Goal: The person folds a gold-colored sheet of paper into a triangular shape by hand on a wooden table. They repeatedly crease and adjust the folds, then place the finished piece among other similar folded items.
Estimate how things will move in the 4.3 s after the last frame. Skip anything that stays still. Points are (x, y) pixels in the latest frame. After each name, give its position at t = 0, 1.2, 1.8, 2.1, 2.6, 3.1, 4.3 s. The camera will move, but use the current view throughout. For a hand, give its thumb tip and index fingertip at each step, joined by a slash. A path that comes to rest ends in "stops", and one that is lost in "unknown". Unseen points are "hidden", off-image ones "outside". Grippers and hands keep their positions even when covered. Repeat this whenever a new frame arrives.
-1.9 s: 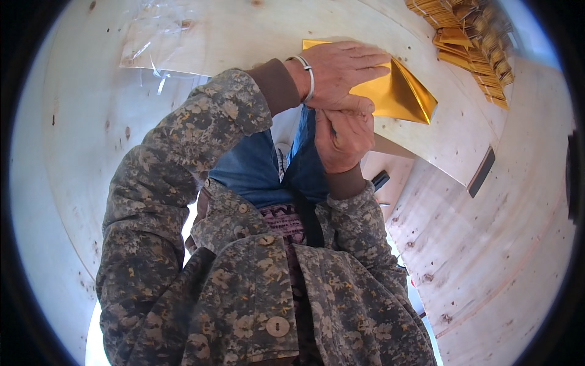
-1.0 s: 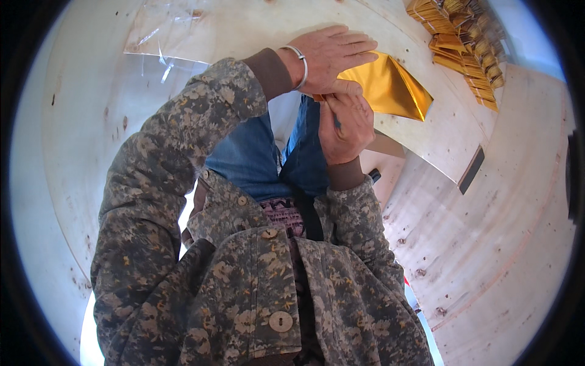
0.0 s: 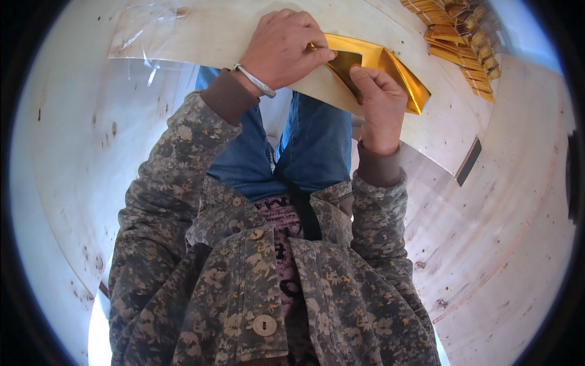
gold foil paper sheet: (367, 62) (358, 63) stops
left hand: (327, 55)/(318, 45) (337, 98)/(336, 58) (338, 101)/(329, 60) (338, 103)/(331, 61) (339, 103)/(332, 63) (336, 104)/(332, 60) (335, 101)/(330, 61)
right hand: (353, 69)/(350, 71) (365, 62)/(364, 60) stops

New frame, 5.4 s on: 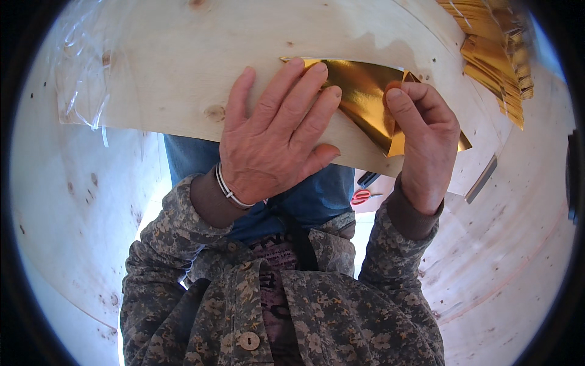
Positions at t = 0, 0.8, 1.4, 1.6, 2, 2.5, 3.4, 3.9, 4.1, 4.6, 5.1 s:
gold foil paper sheet: (372, 98) (365, 93) (364, 96) (365, 96) (365, 95) (366, 95) (363, 97) (373, 95) (394, 111) (392, 103) (394, 99)
left hand: (339, 149)/(331, 90) (338, 148)/(329, 88) (338, 147)/(329, 90) (340, 149)/(328, 90) (341, 150)/(330, 91) (340, 147)/(329, 91) (340, 151)/(331, 91) (327, 146)/(337, 87) (314, 121)/(336, 80) (300, 117)/(338, 75) (334, 145)/(366, 107)
right hand: (392, 87)/(389, 90) (385, 89)/(391, 82) (379, 89)/(383, 85) (380, 89)/(383, 83) (382, 87)/(383, 82) (381, 90)/(383, 83) (379, 86)/(380, 84) (340, 112)/(378, 84) (264, 140)/(331, 81) (298, 147)/(353, 115) (321, 139)/(348, 106)

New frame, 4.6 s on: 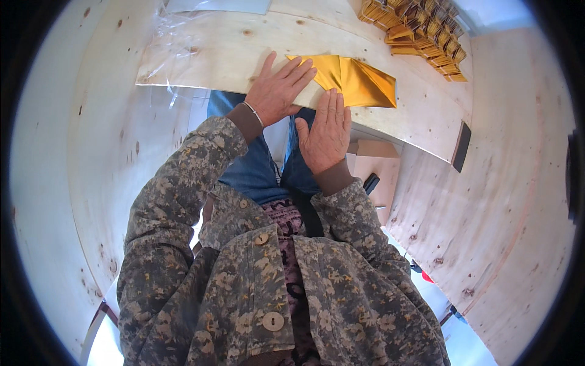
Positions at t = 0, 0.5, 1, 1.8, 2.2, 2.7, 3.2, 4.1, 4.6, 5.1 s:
gold foil paper sheet: (348, 81) (348, 77) (345, 77) (347, 78) (351, 78) (342, 79) (338, 85) (344, 97) (340, 98) (347, 95)
left hand: (298, 105)/(314, 70) (321, 116)/(332, 82) (293, 90)/(303, 58) (310, 109)/(323, 76) (306, 113)/(323, 82) unknown
right hand: (298, 120)/(327, 91) (312, 118)/(325, 91) (319, 120)/(328, 91) (313, 120)/(325, 90) (328, 116)/(336, 93) (389, 84)/(387, 88) (368, 93)/(377, 95) (386, 109)/(385, 105) (375, 119)/(370, 113) (377, 98)/(371, 96)

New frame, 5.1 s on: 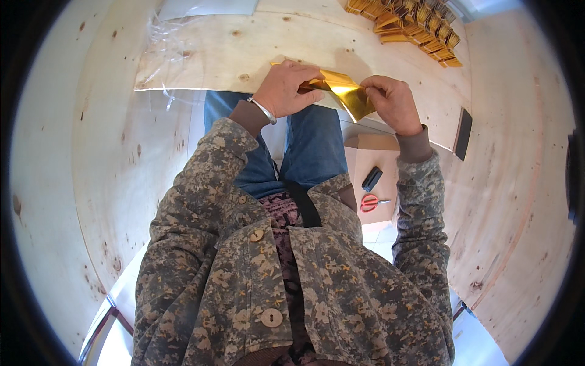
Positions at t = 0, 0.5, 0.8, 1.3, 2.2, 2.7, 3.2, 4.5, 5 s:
gold foil paper sheet: (338, 86) (332, 84) (331, 83) (330, 85) (328, 87) stops
right hand: (369, 87)/(362, 85) (361, 84)/(360, 79) (346, 95)/(348, 87) (343, 100)/(348, 88) (340, 101)/(343, 85) stops

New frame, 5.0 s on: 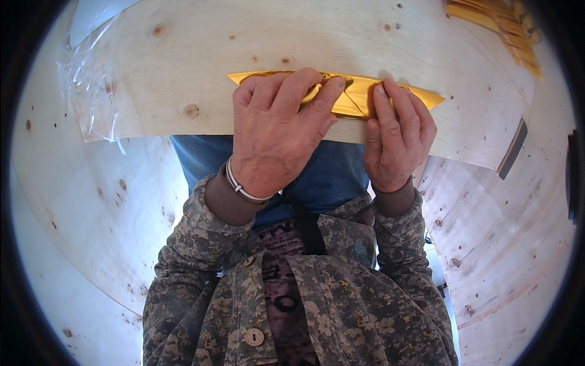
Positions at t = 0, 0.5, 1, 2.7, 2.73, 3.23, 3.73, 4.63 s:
gold foil paper sheet: (346, 97) (346, 96) (346, 95) (341, 73) (341, 73) (337, 74) (342, 76) (361, 77)
left hand: (319, 116)/(338, 81) (318, 115)/(336, 81) (324, 112)/(338, 80) (287, 63)/(306, 23) (281, 60)/(301, 18) (379, 165)/(394, 117) (346, 148)/(318, 81) (343, 126)/(357, 61)
right hand: (368, 114)/(374, 87) (367, 112)/(373, 86) (367, 111)/(374, 83) (340, 122)/(365, 69) unknown

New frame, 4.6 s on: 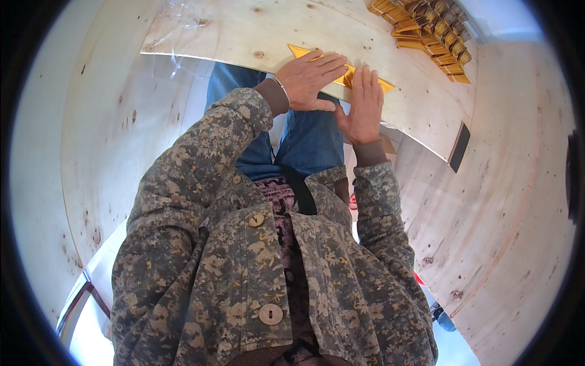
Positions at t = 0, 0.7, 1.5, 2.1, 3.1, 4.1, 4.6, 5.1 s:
gold foil paper sheet: (346, 75) (350, 75) (349, 76) (349, 75) (338, 55) (336, 63) stops
left hand: (331, 106)/(346, 65) (324, 102)/(346, 65) (321, 98)/(346, 66) (319, 98)/(346, 65) (338, 95)/(329, 51) (318, 92)/(334, 71) (322, 84)/(326, 78) (323, 79)/(326, 75)
right hand: (342, 104)/(360, 70) (342, 120)/(362, 97) (317, 122)/(334, 93) (346, 127)/(365, 103) (340, 64)/(337, 48) (337, 69)/(336, 52) stops

